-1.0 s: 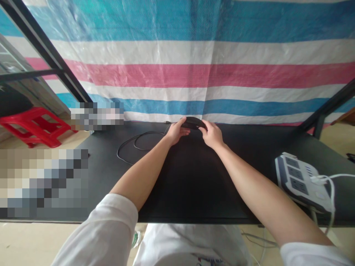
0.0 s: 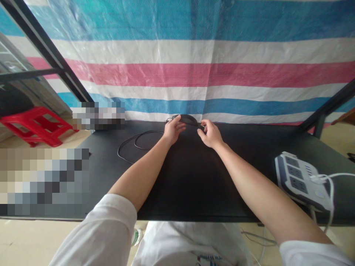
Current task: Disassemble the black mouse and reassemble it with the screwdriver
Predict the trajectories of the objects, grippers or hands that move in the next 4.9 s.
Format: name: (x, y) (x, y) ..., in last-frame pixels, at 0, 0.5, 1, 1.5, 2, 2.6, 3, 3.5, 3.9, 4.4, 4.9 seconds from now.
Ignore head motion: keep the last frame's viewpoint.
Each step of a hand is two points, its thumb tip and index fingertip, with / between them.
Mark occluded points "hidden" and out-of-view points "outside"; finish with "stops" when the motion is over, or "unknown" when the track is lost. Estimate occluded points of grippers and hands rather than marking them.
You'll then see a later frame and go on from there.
black mouse base: (190, 123) (185, 127) (186, 133) stops
black mouse top cover: (190, 119) (187, 124) (188, 129) stops
left hand: (181, 114)/(180, 119) (186, 123)/(183, 122) (188, 128)/(186, 126) (190, 130)/(189, 129) stops
right hand: (198, 129)/(198, 122) (192, 128)/(192, 121) (189, 132)/(190, 130) (189, 132)/(192, 134) stops

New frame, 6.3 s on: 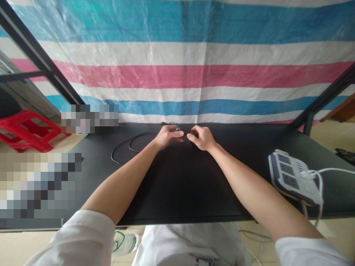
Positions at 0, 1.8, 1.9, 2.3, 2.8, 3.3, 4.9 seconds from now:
black mouse base: (183, 135) (171, 129) (171, 129) (171, 130) (172, 130) (174, 130) (165, 132)
black mouse top cover: (186, 131) hidden (197, 122) (193, 122) (188, 125) stops
left hand: (185, 133)/(185, 131) (167, 120)/(167, 123) (167, 120)/(167, 123) (169, 121)/(169, 125) (170, 122)/(170, 125) (170, 125)/(168, 120) (168, 130)/(167, 123)

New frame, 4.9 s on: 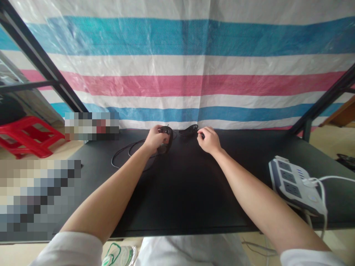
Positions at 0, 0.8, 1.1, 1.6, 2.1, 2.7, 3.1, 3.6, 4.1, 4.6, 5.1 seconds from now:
black mouse base: (165, 139) (177, 142) (178, 140) (178, 140) (175, 135) (174, 134) (162, 130) (172, 134) (175, 136) (177, 139) (177, 139)
orange mouse circuit board with cable: (165, 140) hidden hidden hidden (175, 135) (174, 134) (162, 131) (173, 136) (176, 138) (180, 139) (182, 139)
left hand: (168, 137)/(167, 130) (171, 145)/(180, 138) (173, 142)/(183, 135) (176, 141)/(181, 134) (172, 135)/(173, 127) (175, 131)/(168, 126) (162, 128)/(155, 124) (173, 133)/(167, 127) (176, 137)/(174, 128) (178, 141)/(180, 130) (182, 145)/(180, 131)
right hand: (200, 134)/(197, 135) (182, 142)/(179, 139) (185, 139)/(183, 138) (186, 137)/(185, 138) (186, 136)/(185, 137) (185, 138)/(182, 133) (187, 139)/(186, 127) (184, 140)/(182, 131) (184, 140)/(181, 130) (182, 140)/(179, 134) (183, 140)/(180, 136)

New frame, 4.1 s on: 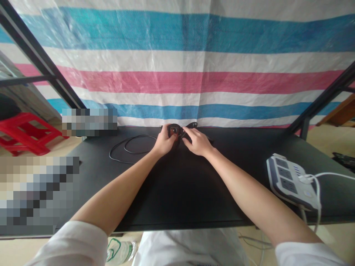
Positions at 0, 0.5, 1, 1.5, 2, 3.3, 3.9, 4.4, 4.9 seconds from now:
black mouse base: (174, 133) (177, 136) (176, 137) (170, 132) (169, 133) (163, 131) (166, 133) (168, 134) (170, 134)
orange mouse circuit board with cable: (175, 135) (179, 136) (181, 137) (184, 133) (188, 131) (180, 134) (188, 138) (188, 148) (188, 148)
left hand: (175, 135)/(173, 126) (177, 139)/(179, 128) (181, 143)/(180, 128) (173, 130)/(172, 128) (170, 127)/(171, 127) (163, 126)/(163, 126) (167, 126)/(167, 127) (171, 128)/(170, 128) (173, 133)/(171, 127)
right hand: (184, 137)/(180, 128) (181, 137)/(179, 131) (182, 137)/(179, 133) (186, 133)/(185, 128) (185, 130)/(186, 125) (180, 133)/(182, 131) (189, 138)/(193, 140) (188, 145)/(194, 145) (195, 132)/(198, 138)

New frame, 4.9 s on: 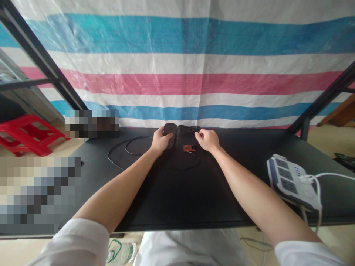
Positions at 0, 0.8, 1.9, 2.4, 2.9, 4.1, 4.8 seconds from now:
black mouse base: (170, 134) (171, 136) (169, 136) (171, 139) (172, 141) (168, 143) (168, 143)
left hand: (174, 134)/(171, 128) (175, 132)/(172, 132) (169, 137)/(168, 130) (169, 138)/(166, 134) (168, 134)/(166, 135) (143, 125)/(147, 131) (146, 127)/(147, 133)
right hand: (195, 133)/(198, 138) (197, 134)/(198, 138) (201, 132)/(200, 125) (201, 132)/(198, 125) (199, 134)/(194, 128) (229, 120)/(220, 127) (227, 121)/(219, 129)

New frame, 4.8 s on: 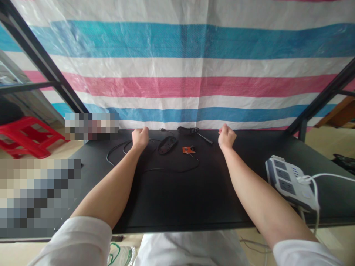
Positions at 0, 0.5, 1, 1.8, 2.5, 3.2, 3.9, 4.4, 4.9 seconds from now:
orange mouse circuit board with cable: (188, 150) (188, 150) (188, 150) (188, 150) (188, 150) (187, 151) (186, 141) stops
left hand: (146, 129)/(147, 135) (146, 129)/(147, 136) (148, 130)/(147, 136) (147, 130)/(148, 136) (159, 133)/(158, 139) (184, 153)/(185, 145) (185, 142)/(185, 145) (184, 143)/(184, 142) (183, 140)/(182, 139)
right hand: (226, 122)/(218, 130) (223, 124)/(218, 131) (222, 126)/(219, 133) (217, 127)/(220, 134) (196, 138)/(202, 143) (188, 147)/(192, 148) (188, 139)/(187, 135) (186, 139)/(189, 138) (186, 139)/(188, 136)

